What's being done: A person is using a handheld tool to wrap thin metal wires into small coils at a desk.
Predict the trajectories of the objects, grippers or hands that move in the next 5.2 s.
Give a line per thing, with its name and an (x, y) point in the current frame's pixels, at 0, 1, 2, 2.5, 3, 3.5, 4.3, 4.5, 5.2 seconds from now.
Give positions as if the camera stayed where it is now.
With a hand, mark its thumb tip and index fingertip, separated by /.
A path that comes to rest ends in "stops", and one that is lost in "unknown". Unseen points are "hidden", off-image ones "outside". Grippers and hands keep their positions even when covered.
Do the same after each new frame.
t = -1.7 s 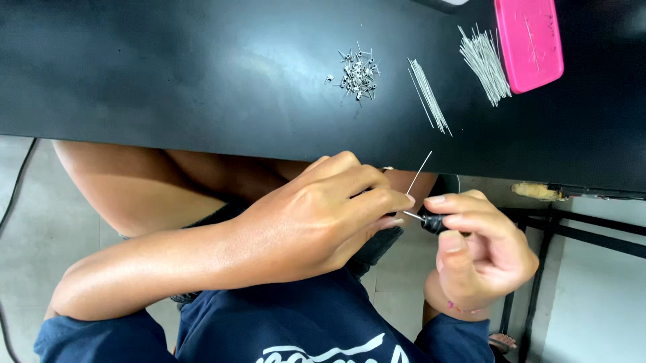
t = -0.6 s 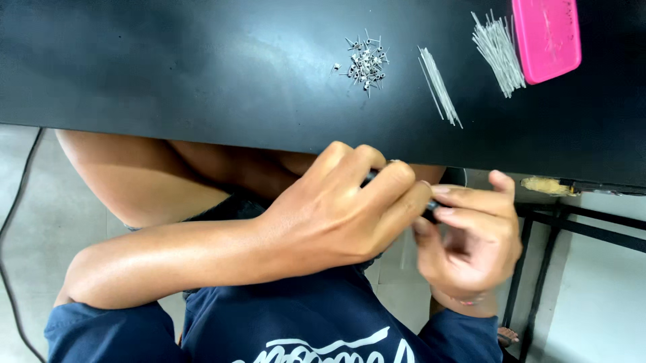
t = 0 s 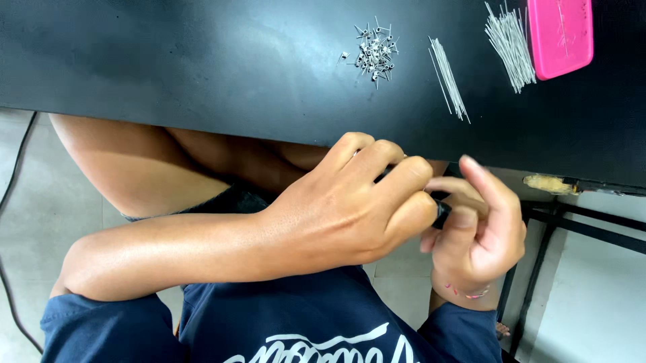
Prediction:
black-handled mandrel tool with metal rod: (384, 173) hidden (401, 194) (380, 183) (378, 176) (374, 172) (375, 207) (368, 159) (353, 60)
short black cylindrical winding tool: (441, 214) (429, 210) (448, 222) (438, 231) (442, 228) (437, 213) (450, 227) (454, 211) (469, 118)
left hand: (407, 176)/(400, 205) (398, 169)/(403, 180) (399, 176)/(407, 196) (418, 194)/(404, 212) (407, 186)/(401, 209) (418, 187)/(391, 207) (440, 250)/(454, 245) (419, 215)/(441, 179) (381, 95)/(337, 44)
right hand: (457, 214)/(464, 172) (414, 215)/(445, 199) (422, 225)/(443, 192) (468, 199)/(449, 157) (461, 242)/(432, 158) (448, 211)/(479, 159) (485, 201)/(424, 153) (473, 213)/(479, 155) (466, 87)/(464, 98)

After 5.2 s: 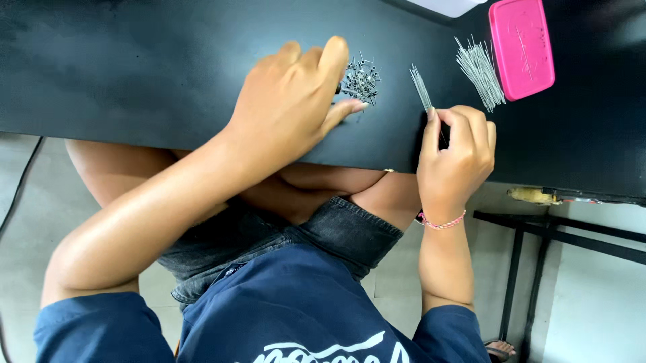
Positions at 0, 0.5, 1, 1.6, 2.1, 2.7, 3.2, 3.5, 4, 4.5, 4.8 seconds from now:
black-handled mandrel tool with metal rod: (339, 89) (382, 105) (392, 243) (388, 241) (394, 203) (391, 210) (388, 214) (374, 192) (383, 193) (370, 186) (368, 189)
short black cylindrical winding tool: (443, 135) (457, 202) (444, 226) (427, 255) (434, 181) (434, 217) (418, 221) (417, 216) (417, 216) (421, 223) (424, 228)
thin metal wire: hidden (411, 162) (418, 246) (417, 256) (424, 164) (416, 171) (396, 226) (386, 254) (430, 197) hidden hidden
left hand: (365, 117)/(325, 77) (394, 144)/(390, 136) (383, 222)/(384, 218) (391, 251)/(402, 245) (391, 213)/(417, 200) (392, 215)/(404, 204) (396, 209)/(394, 209) (410, 213)/(390, 198) (381, 173)/(387, 194) (392, 190)/(393, 210) (396, 194)/(392, 204)
right hand: (438, 109)/(437, 119) (427, 169)/(427, 179) (446, 243)/(446, 238) (429, 264)/(432, 259) (442, 193)/(445, 182) (437, 229)/(446, 214) (427, 196)/(424, 217) (426, 178)/(397, 213) (413, 225)/(428, 210) (447, 204)/(430, 169) (423, 235)/(418, 189)

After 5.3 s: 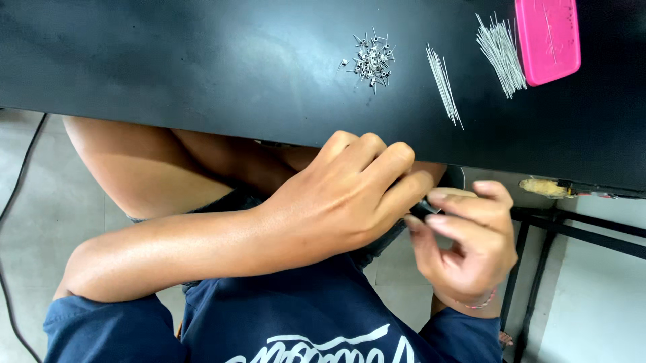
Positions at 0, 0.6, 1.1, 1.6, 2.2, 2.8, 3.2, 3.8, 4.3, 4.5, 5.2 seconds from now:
black-handled mandrel tool with metal rod: (380, 173) (378, 172) (370, 168) (375, 174) (377, 171) (377, 174) (371, 181) (368, 154) (360, 69) (381, 72) (407, 232)
short black cylindrical winding tool: (423, 211) (441, 219) (430, 213) (431, 225) (430, 211) (430, 225) (438, 214) (456, 156) (468, 117) (452, 154) hidden
left hand: (400, 172)/(392, 191) (404, 177)/(402, 196) (397, 167)/(398, 183) (402, 176)/(400, 197) (390, 166)/(389, 188) (402, 178)/(396, 199) (423, 204)/(452, 207) (367, 175)/(372, 146) (382, 88)/(352, 56) (407, 116)/(397, 87) (400, 208)/(398, 204)
right hand: (414, 217)/(434, 203) (430, 224)/(445, 173) (410, 220)/(434, 209) (446, 223)/(436, 174) (418, 227)/(433, 188) (449, 220)/(439, 171) (467, 205)/(434, 158) (475, 141)/(485, 133) (464, 87)/(462, 98) (441, 119)/(439, 139) (461, 245)/(458, 232)

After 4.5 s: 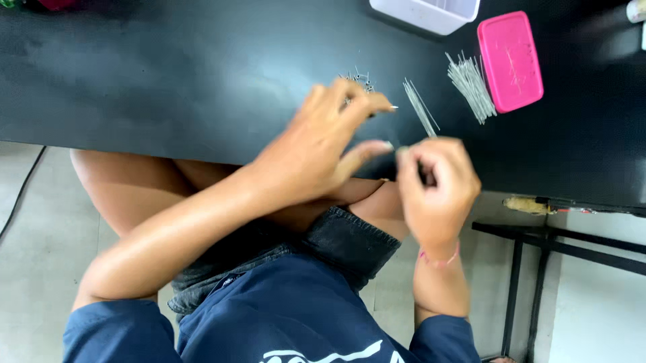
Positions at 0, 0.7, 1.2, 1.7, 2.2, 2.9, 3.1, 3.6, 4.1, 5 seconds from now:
black-handled mandrel tool with metal rod: (359, 109) (383, 245) (390, 239) (385, 208) (382, 215) (370, 207) (367, 205) (365, 204) (364, 203) hidden
short black cylindrical winding tool: (427, 176) hidden hidden hidden (425, 225) (412, 221) (418, 234) (414, 233) stops
thin metal wire: hidden (410, 252) (412, 252) (412, 220) (411, 181) (409, 255) (393, 268) hidden hidden hidden
left hand: (383, 145)/(374, 121) (374, 224)/(375, 222) (385, 241)/(387, 233) (386, 225)/(412, 215) (388, 225)/(399, 213) (393, 214)/(385, 209) (391, 202)/(380, 211) (376, 192)/(375, 211) (390, 209)/(382, 221) (379, 202)/(376, 213)
right hand: (415, 146)/(415, 164) (436, 257)/(432, 245) (424, 268)/(427, 259) (438, 197)/(440, 203) (431, 236)/(438, 223) (412, 185)/(413, 236) (432, 217)/(395, 225) (400, 243)/(423, 230) (434, 221)/(410, 203) (406, 233)/(414, 212)

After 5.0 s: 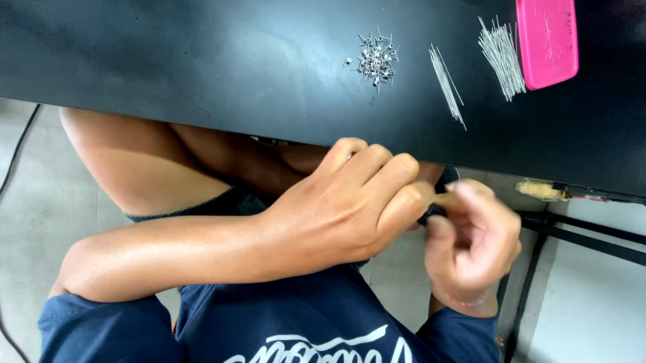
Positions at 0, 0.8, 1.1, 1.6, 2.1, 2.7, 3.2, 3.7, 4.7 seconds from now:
black-handled mandrel tool with metal rod: hidden (382, 183) (375, 167) (383, 174) (392, 180) (387, 172) (380, 169) (385, 172) (382, 52)
short black cylindrical winding tool: (433, 214) (441, 230) (429, 215) (437, 224) (439, 219) (440, 213) (440, 208) (500, 176) (481, 116)
left hand: (409, 181)/(403, 193) (410, 179)/(408, 198) (401, 170)/(403, 183) (409, 176)/(406, 196) (404, 171)/(406, 194) (422, 184)/(413, 197) (449, 222)/(464, 198) (389, 185)/(406, 139) (400, 94)/(403, 55)
right hand: (430, 217)/(438, 194) (456, 237)/(427, 171) (414, 221)/(442, 201) (460, 220)/(445, 171) (467, 230)/(432, 168) (468, 200)/(457, 159) (472, 201)/(425, 153) (490, 187)/(500, 170) (469, 91)/(466, 103)

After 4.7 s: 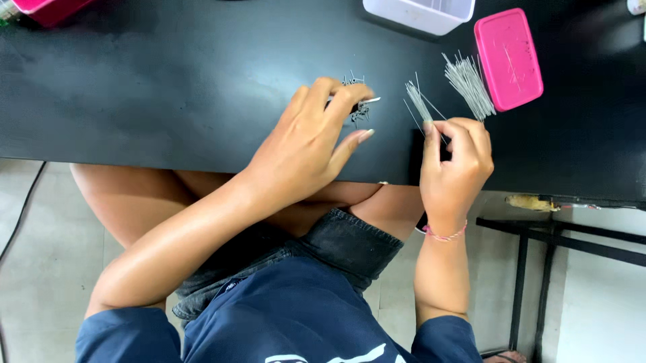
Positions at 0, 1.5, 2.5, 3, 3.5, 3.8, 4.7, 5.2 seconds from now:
black-handled mandrel tool with metal rod: (347, 103) (365, 249) (364, 222) (371, 229) (353, 211) (363, 216) (365, 217) (359, 213)
short black cylindrical winding tool: (445, 147) (417, 271) (415, 239) (410, 233) (407, 236) (404, 232) stops
thin metal wire: hidden (402, 274) (404, 198) hidden hidden hidden hidden hidden
left hand: (367, 136)/(365, 104) (373, 266)/(387, 261) (378, 235)/(392, 226) (377, 227)/(390, 219) (379, 206)/(365, 226) (367, 213)/(379, 216) (378, 212)/(382, 217) (381, 218)/(370, 229)
right hand: (432, 126)/(430, 137) (422, 281)/(421, 276) (426, 243)/(418, 232) (403, 234)/(407, 224) (421, 239)/(395, 228) (397, 243)/(410, 239) (413, 229)/(417, 232) (415, 226)/(419, 203)

